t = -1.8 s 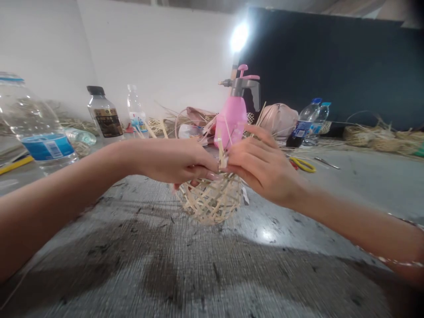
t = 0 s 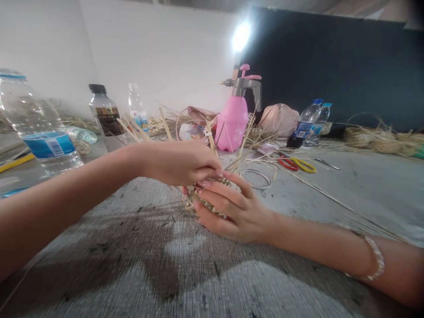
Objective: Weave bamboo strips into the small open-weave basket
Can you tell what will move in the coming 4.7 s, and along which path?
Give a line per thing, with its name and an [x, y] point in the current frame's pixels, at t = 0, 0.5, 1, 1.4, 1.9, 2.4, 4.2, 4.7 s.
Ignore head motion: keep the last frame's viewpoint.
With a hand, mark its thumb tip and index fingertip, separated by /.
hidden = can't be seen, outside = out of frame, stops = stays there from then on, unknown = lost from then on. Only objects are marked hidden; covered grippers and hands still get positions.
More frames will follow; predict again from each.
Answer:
small open-weave bamboo basket: [212, 190] [214, 192] [215, 191] [216, 193] [220, 195] [222, 195] [240, 198] [229, 194]
left hand: [213, 175]/[197, 183] [215, 176]/[202, 185] [214, 175]/[198, 185] [215, 176]/[201, 191] [216, 175]/[200, 190] [206, 182]/[205, 192] [217, 185]/[239, 168] unknown
right hand: [200, 212]/[199, 211] [204, 210]/[202, 215] [228, 171]/[226, 163] [234, 170]/[228, 182] [234, 169]/[233, 184] [236, 170]/[233, 185] [236, 170]/[227, 180] [242, 171]/[238, 186]

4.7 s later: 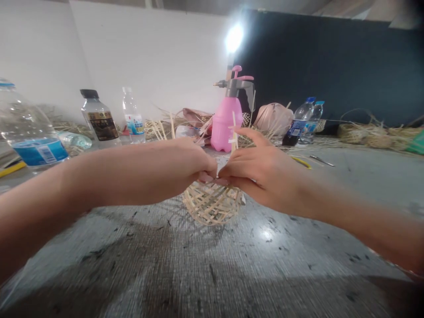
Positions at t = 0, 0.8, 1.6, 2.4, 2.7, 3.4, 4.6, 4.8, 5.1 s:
small open-weave bamboo basket: [212, 198] [212, 194] [198, 184] [199, 188] [199, 188] [193, 184] [197, 198] stops
right hand: [224, 175]/[222, 189] [225, 173]/[216, 185] [242, 160]/[247, 153] [202, 196]/[205, 176] [206, 196]/[201, 181] [244, 141]/[252, 138] [208, 187]/[221, 203] [207, 188]/[222, 201] [207, 184]/[212, 198]

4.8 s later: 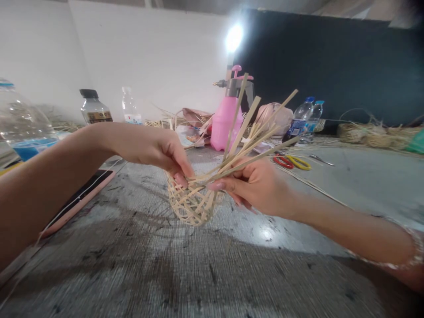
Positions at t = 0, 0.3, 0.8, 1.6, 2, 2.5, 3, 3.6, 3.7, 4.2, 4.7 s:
small open-weave bamboo basket: [194, 197] [195, 196] [195, 199] [190, 191] [194, 186] [195, 182] [195, 182] [195, 203] [197, 206] [206, 203] [202, 199]
left hand: [183, 174]/[190, 186] [184, 173]/[190, 185] [182, 178]/[189, 188] [179, 170]/[184, 178] [179, 162]/[185, 169] [184, 166]/[190, 173] [186, 164]/[190, 174] [198, 185]/[208, 197] [199, 185]/[203, 196] [200, 171]/[200, 184] [204, 169]/[194, 173]
right hand: [207, 186]/[221, 200] [206, 183]/[211, 197] [201, 195]/[227, 202] [208, 172]/[227, 178] [209, 178]/[217, 169] [193, 209]/[205, 174] [196, 205]/[210, 185] [217, 201]/[216, 189] [222, 220]/[219, 193] [205, 175]/[236, 195] [206, 173]/[235, 192]

